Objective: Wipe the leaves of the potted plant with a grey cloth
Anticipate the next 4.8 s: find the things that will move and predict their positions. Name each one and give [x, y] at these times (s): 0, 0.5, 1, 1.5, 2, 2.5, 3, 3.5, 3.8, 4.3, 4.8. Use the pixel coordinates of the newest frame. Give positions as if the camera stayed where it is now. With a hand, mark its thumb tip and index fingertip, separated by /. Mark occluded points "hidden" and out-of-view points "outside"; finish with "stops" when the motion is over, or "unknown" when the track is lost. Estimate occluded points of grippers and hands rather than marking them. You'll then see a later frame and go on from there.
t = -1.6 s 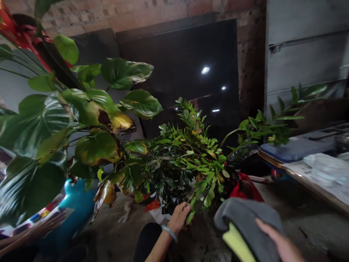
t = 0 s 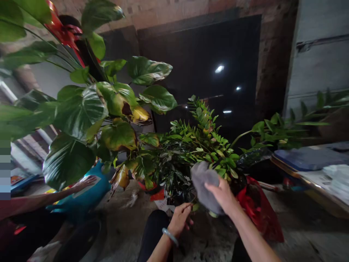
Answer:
grey cloth with yellow underside: [206, 186] [200, 215] [187, 210] [178, 214] [182, 190] [186, 186] [184, 177] [168, 179] [158, 181] [155, 181] [157, 189]
left hand: [194, 207]/[194, 208] [190, 260]/[193, 251] [184, 220]/[185, 206] [176, 215]/[172, 204] [184, 195]/[180, 186] [186, 182]/[183, 182] [183, 176]/[181, 173] unknown
right hand: [204, 182]/[206, 175] [208, 206]/[206, 201] [189, 213]/[191, 212] [213, 202]/[215, 200] [209, 189]/[205, 187] [217, 194]/[209, 191] [215, 193]/[207, 191] [215, 194]/[209, 191] [217, 194]/[210, 191] [215, 197]/[212, 197] [215, 197]/[211, 195]

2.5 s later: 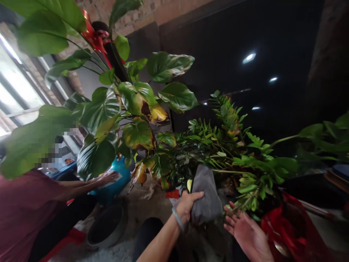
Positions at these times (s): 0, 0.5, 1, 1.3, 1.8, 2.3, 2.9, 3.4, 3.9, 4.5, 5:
grey cloth with yellow underside: [205, 195] [202, 184] [185, 184] [174, 185] [171, 184] [172, 192] [172, 181] [194, 192] [209, 189] [211, 188] [210, 202]
left hand: [205, 191]/[201, 189] [201, 183]/[199, 178] unknown
right hand: [243, 212]/[232, 204] [241, 210]/[230, 204] [241, 210]/[232, 205] [243, 212]/[233, 205] [240, 214]/[236, 212] [240, 214]/[234, 210] [244, 213]/[235, 210] [244, 213]/[237, 212] [246, 213]/[235, 209] [245, 213]/[238, 213] [246, 213]/[238, 211]

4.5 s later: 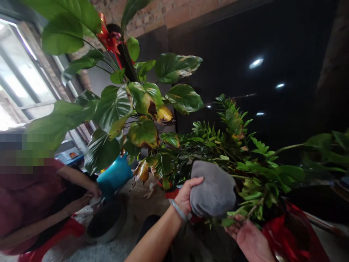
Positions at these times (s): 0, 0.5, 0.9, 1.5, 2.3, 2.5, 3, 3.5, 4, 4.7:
grey cloth with yellow underside: [212, 190] [211, 204] [204, 203] [186, 201] [166, 173] [172, 169] [169, 181] [175, 191] [197, 197] hidden
left hand: [203, 181]/[210, 181] [204, 190]/[209, 192] [200, 200]/[204, 199] [180, 197]/[184, 197] [160, 174]/[161, 171] [170, 173]/[172, 172] [166, 182]/[166, 180] [170, 190]/[172, 186] [192, 191]/[196, 190] unknown
right hand: [246, 218]/[239, 217] [246, 219]/[238, 216] [247, 219]/[238, 215] [246, 219]/[237, 214] [246, 218]/[236, 213] [245, 214]/[231, 209] [246, 212]/[232, 207] [233, 209]/[232, 211] [240, 212]/[238, 209] [245, 210]/[235, 205]

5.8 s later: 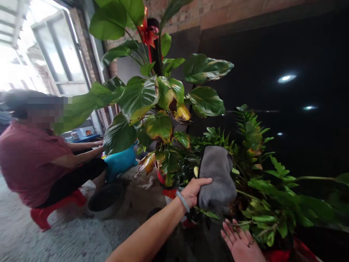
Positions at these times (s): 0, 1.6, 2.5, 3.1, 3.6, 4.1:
grey cloth with yellow underside: [216, 180] [180, 153] [225, 212] [227, 185] [222, 191] [217, 199]
left hand: [211, 183]/[211, 181] [174, 155]/[176, 154] [210, 198]/[219, 200] [217, 178]/[224, 178] [214, 182]/[219, 184] [212, 186]/[216, 189]
right hand: [244, 228]/[233, 221] [246, 229]/[234, 221] [240, 234]/[228, 230] [246, 231]/[235, 223] [248, 231]/[236, 224] [251, 231]/[237, 222]

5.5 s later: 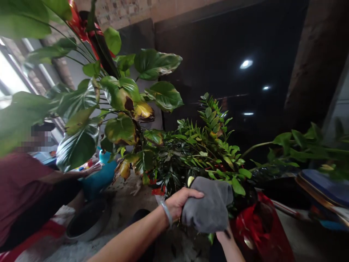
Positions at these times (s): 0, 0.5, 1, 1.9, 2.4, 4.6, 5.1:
grey cloth with yellow underside: [207, 205] [209, 211] [198, 198] [192, 154] [181, 165] [165, 168] [180, 169]
left hand: [204, 192]/[207, 193] [205, 198]/[206, 195] [197, 189]/[199, 189] [185, 155]/[187, 153] [176, 162]/[179, 161] [158, 169]/[162, 166] [174, 170]/[177, 167]

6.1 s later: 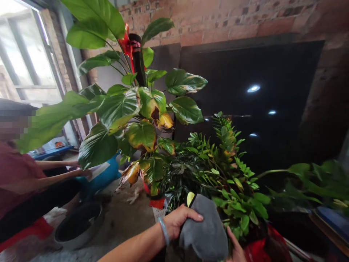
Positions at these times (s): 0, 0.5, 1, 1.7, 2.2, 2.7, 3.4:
grey cloth with yellow underside: [203, 229] [202, 224] [203, 233] [201, 219] [183, 225] [172, 231] [189, 212]
left hand: [200, 219]/[204, 216] [202, 213]/[205, 214] [204, 231]/[203, 220] [193, 219]/[198, 206] [174, 228]/[178, 215] [165, 216]/[171, 217] [179, 210]/[186, 207]

